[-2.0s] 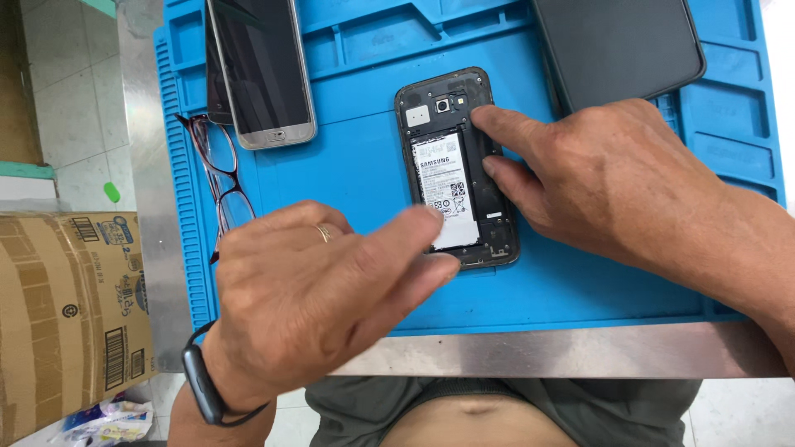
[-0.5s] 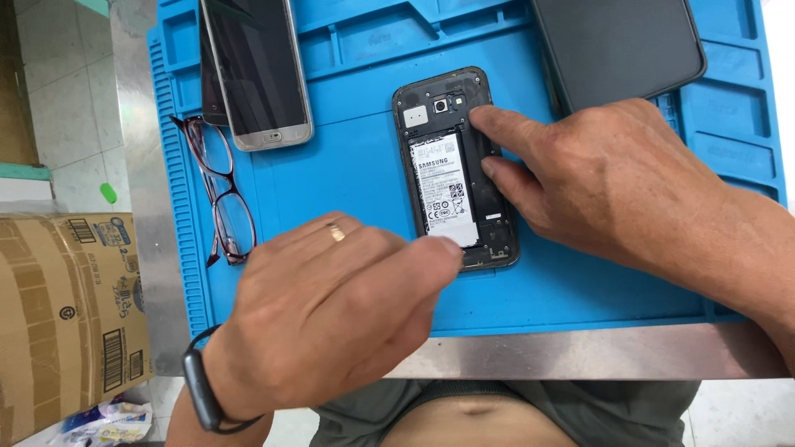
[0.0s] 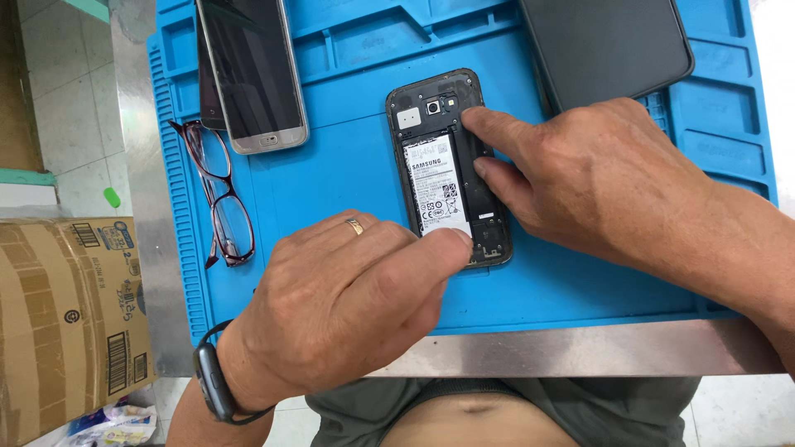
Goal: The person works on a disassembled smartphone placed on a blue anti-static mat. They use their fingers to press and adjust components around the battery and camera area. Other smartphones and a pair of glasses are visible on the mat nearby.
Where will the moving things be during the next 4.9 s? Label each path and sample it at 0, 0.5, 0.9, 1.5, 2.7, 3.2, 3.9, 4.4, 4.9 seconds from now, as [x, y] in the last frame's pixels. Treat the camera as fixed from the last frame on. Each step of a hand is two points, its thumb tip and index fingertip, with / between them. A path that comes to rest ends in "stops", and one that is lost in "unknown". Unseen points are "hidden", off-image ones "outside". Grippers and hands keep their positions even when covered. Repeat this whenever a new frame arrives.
left hand: [422, 240]/[455, 244] [424, 244]/[454, 239] [419, 265]/[462, 265] [416, 290]/[446, 278] [451, 298]/[494, 269] [521, 296]/[496, 259] [485, 283]/[486, 222] [478, 317]/[516, 269] [500, 285]/[514, 253]

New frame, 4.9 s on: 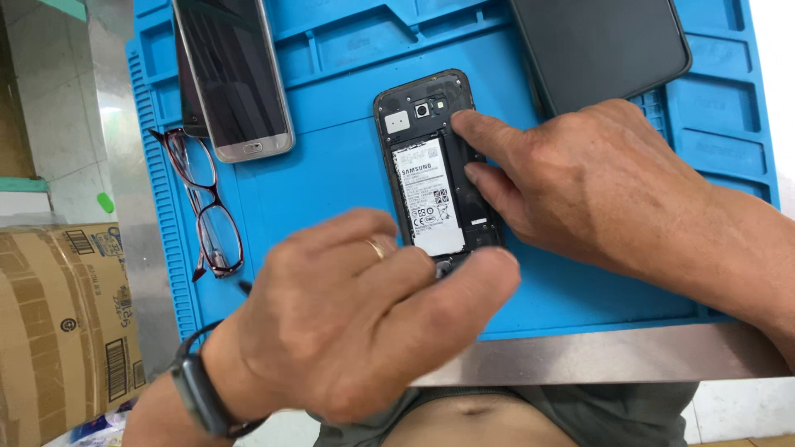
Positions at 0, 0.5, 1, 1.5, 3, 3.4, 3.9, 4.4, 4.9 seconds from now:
small dark screwdriver: [445, 267] [454, 267] [462, 267] hidden hidden hidden hidden [433, 278] hidden
left hand: [486, 299]/[501, 266] [487, 317]/[529, 282] [493, 304]/[490, 277] [445, 262]/[455, 257] [437, 284]/[497, 265] [452, 274]/[481, 248] [456, 254]/[464, 251] [472, 303]/[478, 265] [438, 259]/[474, 234]

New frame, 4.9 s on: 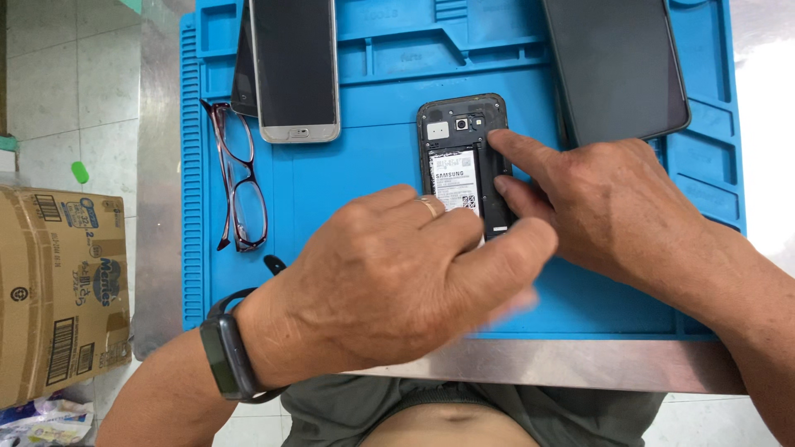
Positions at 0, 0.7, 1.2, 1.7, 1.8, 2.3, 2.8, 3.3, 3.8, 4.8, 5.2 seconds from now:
small dark screwdriver: hidden hidden [506, 241] [473, 250] hidden hidden hidden hidden hidden hidden hidden
left hand: [497, 245]/[531, 228] [526, 296]/[552, 247] [501, 300]/[552, 252] [491, 241]/[547, 240] [479, 261]/[535, 251] [507, 252]/[515, 263] [501, 291]/[528, 287] [491, 244]/[539, 268] [496, 241]/[548, 247] [486, 237]/[546, 248] [495, 239]/[548, 248]

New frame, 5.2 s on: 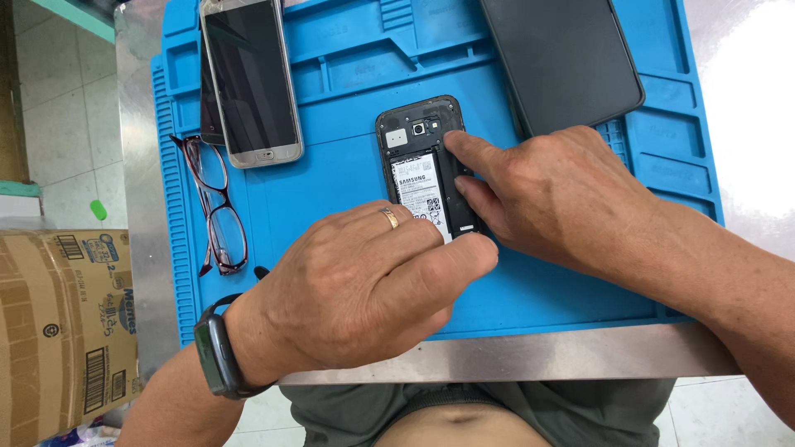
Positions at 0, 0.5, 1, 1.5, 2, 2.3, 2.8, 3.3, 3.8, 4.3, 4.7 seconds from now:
small dark screwdriver: hidden hidden hidden hidden hidden [476, 305] [463, 268] [454, 275] [446, 282] [439, 259] [422, 266]
left hand: [435, 243]/[482, 247] [449, 254]/[487, 248] [419, 246]/[478, 253] [475, 289]/[510, 260] [503, 299]/[537, 265] [513, 314]/[551, 286] [497, 285]/[485, 267] [466, 221]/[486, 224] [492, 291]/[528, 256] [478, 286]/[524, 243] [499, 274]/[506, 230]
right hand: [467, 183]/[457, 134] [467, 182]/[457, 133] [467, 182]/[457, 134] [469, 181]/[457, 133] [469, 182]/[457, 133] [469, 183]/[456, 133] [470, 183]/[459, 135] [471, 185]/[457, 137] [470, 183]/[458, 134] [495, 208]/[457, 136] [472, 183]/[459, 134]

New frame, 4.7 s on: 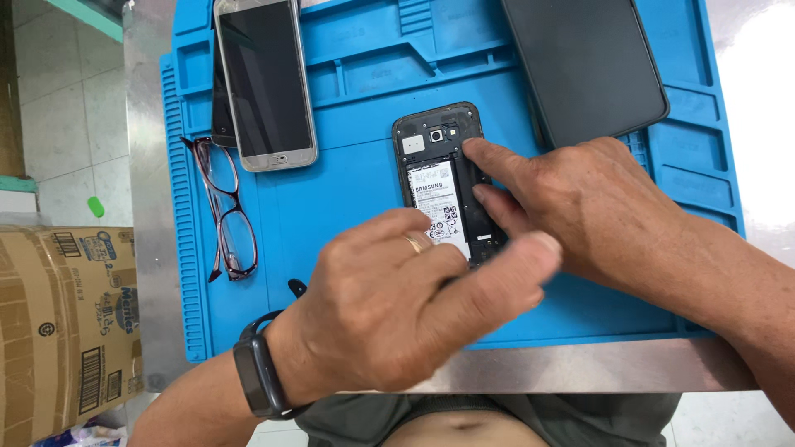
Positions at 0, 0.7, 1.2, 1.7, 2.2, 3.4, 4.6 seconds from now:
small dark screwdriver: [450, 282] [466, 291] [461, 291] [455, 292] hidden hidden hidden
left hand: [529, 292]/[539, 248] [498, 277]/[535, 266] [505, 282]/[552, 255] [507, 287]/[557, 256] [532, 288]/[559, 235] [482, 247]/[509, 244] [491, 291]/[543, 251]
right hand: [488, 192]/[475, 142] [484, 193]/[473, 143] [487, 194]/[475, 143] [485, 192]/[473, 142] [495, 210]/[471, 143] [485, 195]/[476, 143] [484, 192]/[472, 141]

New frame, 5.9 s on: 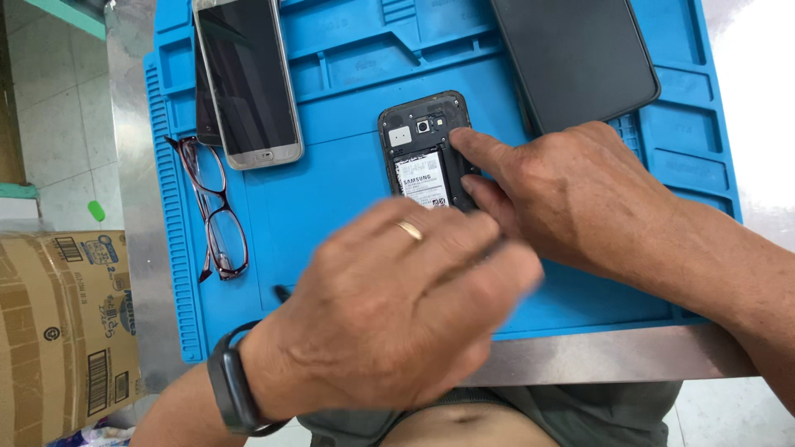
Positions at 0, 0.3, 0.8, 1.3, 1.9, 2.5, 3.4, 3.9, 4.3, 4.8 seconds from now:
left hand: [510, 286]/[518, 254] [459, 271]/[506, 263] [465, 259]/[523, 249] [491, 290]/[543, 249] [505, 289]/[514, 217] [505, 283]/[402, 299] [497, 273]/[448, 261] [463, 252]/[456, 276] [454, 261]/[485, 258] [478, 254]/[499, 236]

